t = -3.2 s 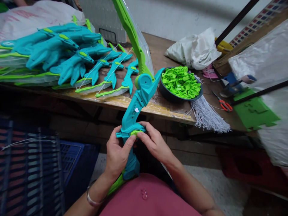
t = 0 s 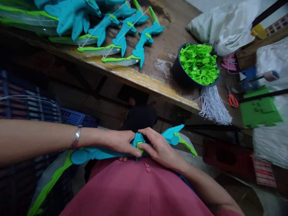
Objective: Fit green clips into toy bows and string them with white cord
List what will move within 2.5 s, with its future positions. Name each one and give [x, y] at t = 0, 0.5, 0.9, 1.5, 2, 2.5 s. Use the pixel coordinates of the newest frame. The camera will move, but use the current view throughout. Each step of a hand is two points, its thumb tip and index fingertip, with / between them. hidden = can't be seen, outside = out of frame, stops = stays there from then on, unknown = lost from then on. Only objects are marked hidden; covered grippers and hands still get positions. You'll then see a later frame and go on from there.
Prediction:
teal toy bow with green limbs: [137, 143] [140, 147] [141, 148] [141, 129] [132, 119] [156, 114]
small green plastic clip: [140, 147] [141, 153] [141, 144] [142, 132] [131, 120] [156, 114]
white cord: hidden hidden hidden [218, 110] [200, 98] [174, 113]
left hand: [141, 156]/[137, 156] [140, 162]/[132, 159] [139, 159]/[133, 158] [139, 137]/[142, 133] [137, 127]/[131, 125] [160, 126]/[159, 118]
right hand: [139, 145]/[136, 133] [139, 153]/[139, 142] [138, 153]/[141, 143] [223, 107]/[219, 104] [195, 99]/[195, 104] [168, 123]/[167, 126]

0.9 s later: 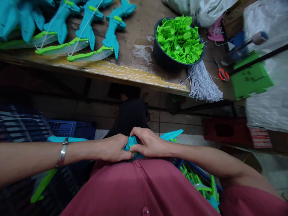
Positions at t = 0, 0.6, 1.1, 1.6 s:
teal toy bow with green limbs: [132, 145] [129, 125] [118, 117] [141, 107]
small green plastic clip: [131, 140] [130, 128] [116, 119] [140, 107]
white cord: hidden [201, 89] [187, 80] [161, 101]
left hand: [131, 155]/[125, 156] [127, 134]/[132, 129] [124, 125]/[119, 123] [146, 118]/[145, 110]
right hand: [130, 149]/[131, 140] [206, 84]/[202, 81] [183, 82]/[183, 87] [157, 112]/[156, 116]

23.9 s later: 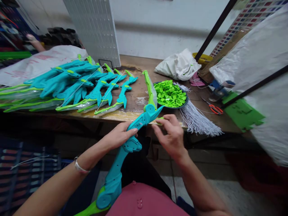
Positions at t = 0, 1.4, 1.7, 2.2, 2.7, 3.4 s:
teal toy bow with green limbs: [130, 142] [126, 136] [126, 137] [127, 138] [126, 145] [99, 126]
small green plastic clip: [159, 122] [134, 140] [129, 140] [131, 140] [131, 146] [93, 127]
left hand: [140, 130]/[137, 134] [128, 126]/[129, 124] [128, 128]/[129, 126] [132, 140]/[129, 128] [132, 146]/[127, 134] [91, 123]/[106, 124]
right hand: [155, 124]/[156, 121] [135, 142]/[138, 140] [133, 143]/[131, 140] [134, 144]/[132, 140] [131, 148]/[134, 142] [182, 124]/[183, 126]

